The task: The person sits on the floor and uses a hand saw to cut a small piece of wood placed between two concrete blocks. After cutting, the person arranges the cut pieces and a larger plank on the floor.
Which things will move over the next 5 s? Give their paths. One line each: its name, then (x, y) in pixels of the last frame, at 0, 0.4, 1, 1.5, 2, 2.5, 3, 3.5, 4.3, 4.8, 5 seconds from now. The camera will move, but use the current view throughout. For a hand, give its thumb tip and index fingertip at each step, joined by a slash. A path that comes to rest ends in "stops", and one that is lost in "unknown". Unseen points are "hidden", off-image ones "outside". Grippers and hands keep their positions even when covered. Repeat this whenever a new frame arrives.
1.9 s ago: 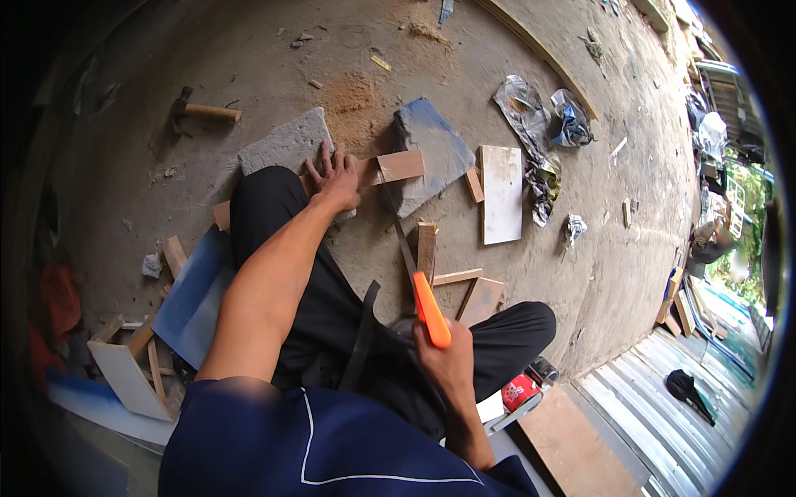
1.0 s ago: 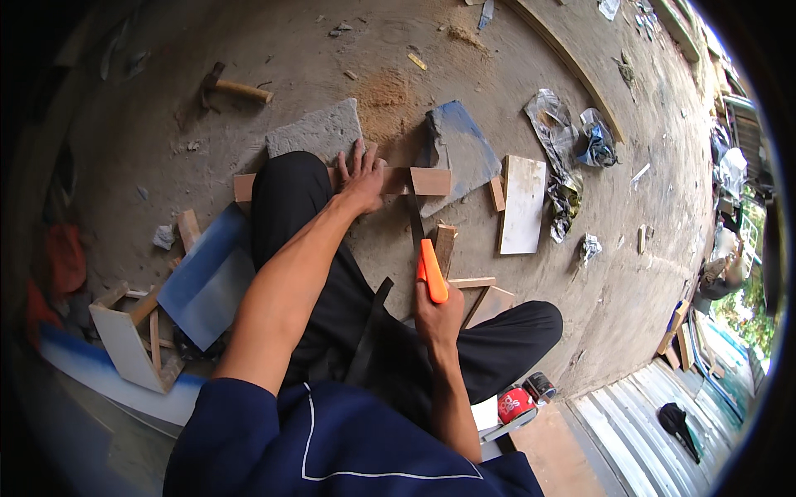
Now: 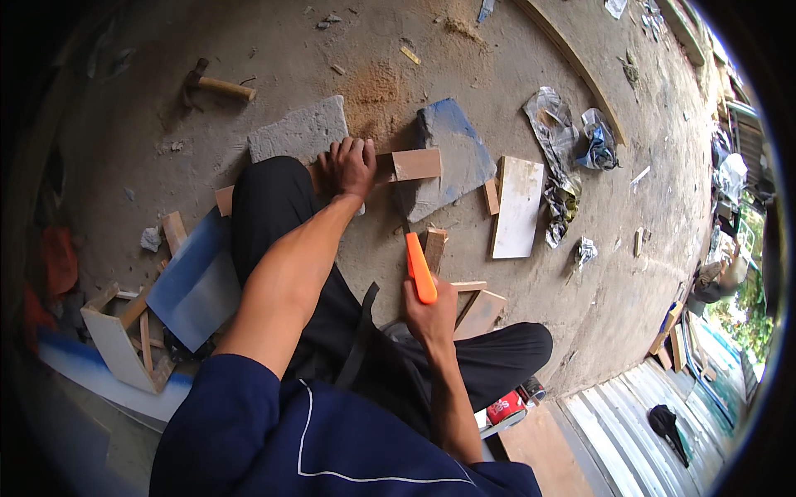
hand saw with orange handle: (412, 239) (418, 258) (402, 247) (399, 257) (399, 282) (405, 321) (406, 308) (407, 268) (413, 281) (418, 295) (422, 342)
right hand: (411, 292)/(416, 296) (411, 302)/(416, 307) (395, 296)/(401, 299) (383, 312)/(393, 314) (385, 336)/(394, 336) (389, 358)/(399, 357) (390, 348)/(399, 348) (396, 319)/(404, 317) (405, 326)/(408, 326) (411, 350)/(415, 349) (415, 386)/(418, 382)

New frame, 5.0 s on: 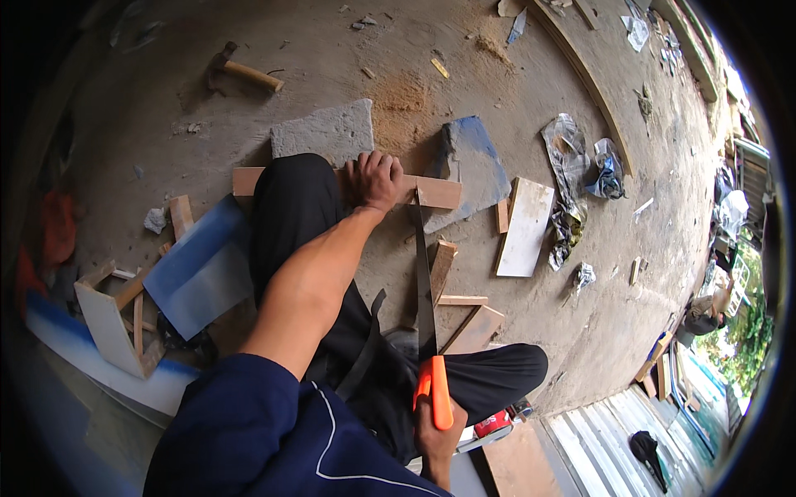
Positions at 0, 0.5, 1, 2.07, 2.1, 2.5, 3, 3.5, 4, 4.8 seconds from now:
hand saw with orange handle: (430, 352) (421, 331) (416, 340) (412, 259) (412, 261) (412, 257) (412, 273) (409, 263) (413, 271) (425, 269)
right hand: (420, 394)/(423, 391) (408, 365)/(411, 365) (400, 374)/(405, 367) (395, 303)/(403, 310) (393, 307)/(402, 313) (396, 302)/(404, 303) (395, 321)/(402, 324) (397, 307)/(401, 314) (398, 310)/(401, 316) (412, 311)/(416, 317)

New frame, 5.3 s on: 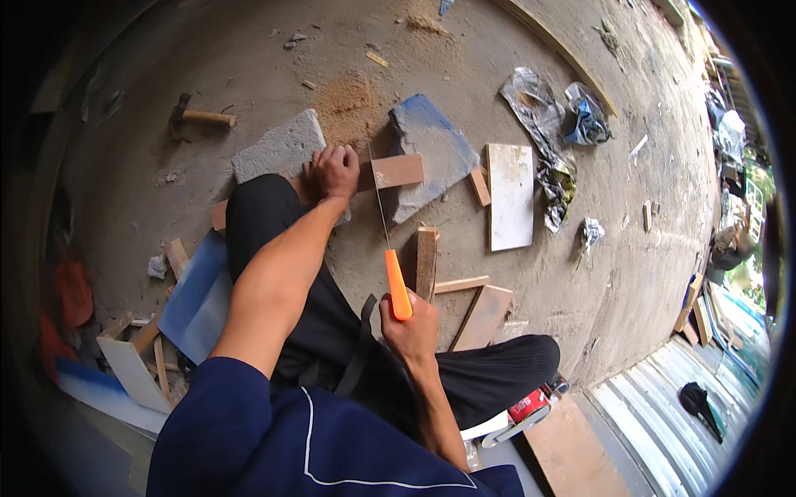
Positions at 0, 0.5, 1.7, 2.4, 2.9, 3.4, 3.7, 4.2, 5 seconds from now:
hand saw with orange handle: (391, 252) (385, 242) (375, 313) (391, 280) (386, 301) (388, 267) (390, 328) (386, 308) (382, 315)
right hand: (388, 300)/(393, 301) (369, 303)/(381, 305) (362, 359)/(376, 360) (379, 329)/(388, 329) (373, 349)/(385, 348) (376, 326)/(385, 322) (375, 366)/(388, 365) (367, 345)/(382, 348) (371, 355)/(380, 350)

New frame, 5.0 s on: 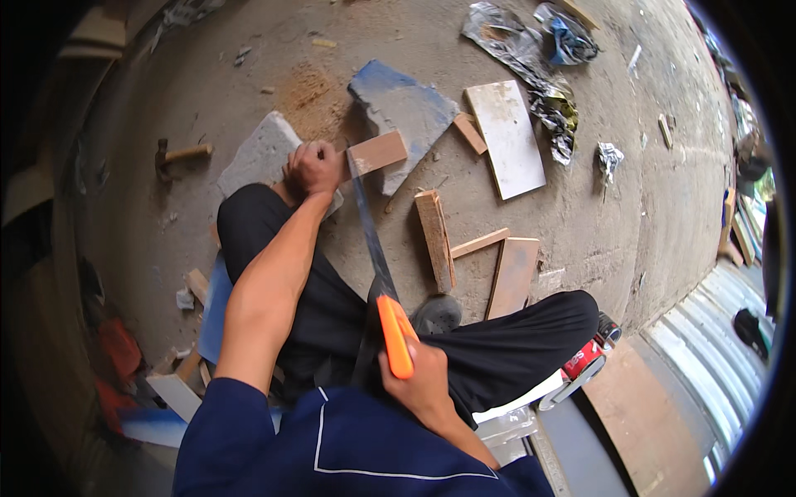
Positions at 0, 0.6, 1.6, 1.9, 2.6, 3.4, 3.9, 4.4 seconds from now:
hand saw with orange handle: (386, 296) (405, 276) (381, 234) (401, 271) (402, 297) (388, 245) (397, 293) (395, 277)
left hand: (322, 143)/(321, 152) (336, 140)/(336, 147) stops
right hand: (381, 340)/(391, 333) (405, 321)/(414, 320) (392, 287)/(406, 296) (407, 329)/(416, 328) (401, 346)/(406, 334) (392, 312)/(402, 316) (394, 343)/(400, 339) (398, 330)/(407, 333)

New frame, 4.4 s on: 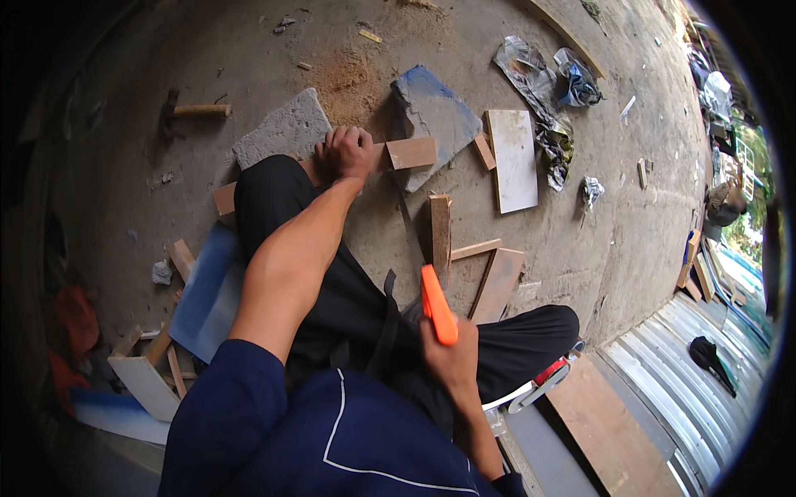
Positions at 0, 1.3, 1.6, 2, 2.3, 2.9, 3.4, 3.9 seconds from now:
hand saw with orange handle: (425, 267) (433, 295) (435, 299) (417, 237) (418, 247) (419, 253) (433, 290) (419, 234)
right hand: (425, 317)/(432, 321) (425, 331)/(431, 334) (428, 337)/(432, 331) (418, 305)/(424, 307) (416, 311)/(424, 311) (417, 309)/(423, 312) (425, 327)/(431, 327) (418, 287)/(426, 294)

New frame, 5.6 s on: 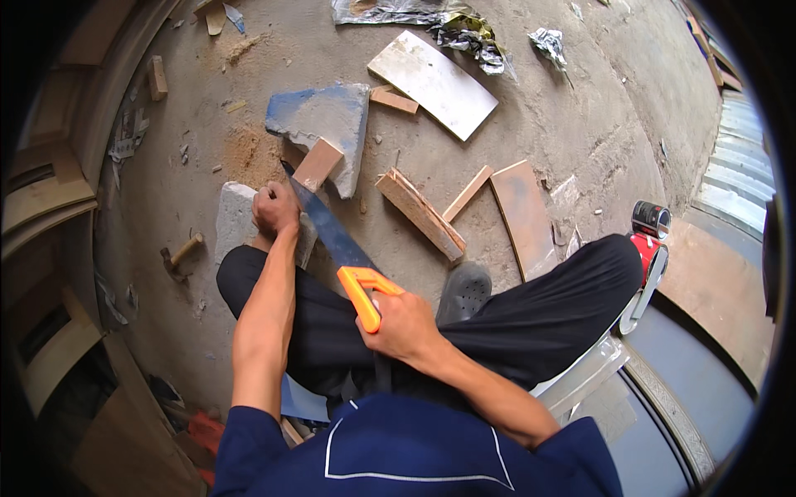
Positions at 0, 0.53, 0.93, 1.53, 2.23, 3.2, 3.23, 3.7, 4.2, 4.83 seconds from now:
hand saw with orange handle: (351, 263) (345, 251) (347, 251) (367, 284) (356, 266) (373, 263) (378, 263) (351, 278) (360, 271) (361, 258)
long narrow wooden plank: (272, 220) (271, 218) (268, 217) (270, 216) (283, 225) (292, 216) (291, 215) (284, 211) (283, 216) (283, 221)
left hand: (274, 183)/(276, 196) (271, 182)/(273, 195) (269, 183)/(272, 196) (267, 180)/(270, 191) (282, 182)/(284, 191) (297, 176)/(300, 183) (300, 177)/(300, 181) (320, 185)/(287, 173) (286, 173)/(289, 178) (284, 177)/(290, 184)
right hand: (365, 315)/(381, 312) (355, 306)/(369, 301) (357, 305)/(371, 300) (374, 339)/(390, 330) (376, 316)/(388, 315) (384, 297)/(406, 296) (389, 296)/(410, 296) (365, 317)/(397, 315) (375, 311)/(410, 307) (374, 295)/(400, 295)

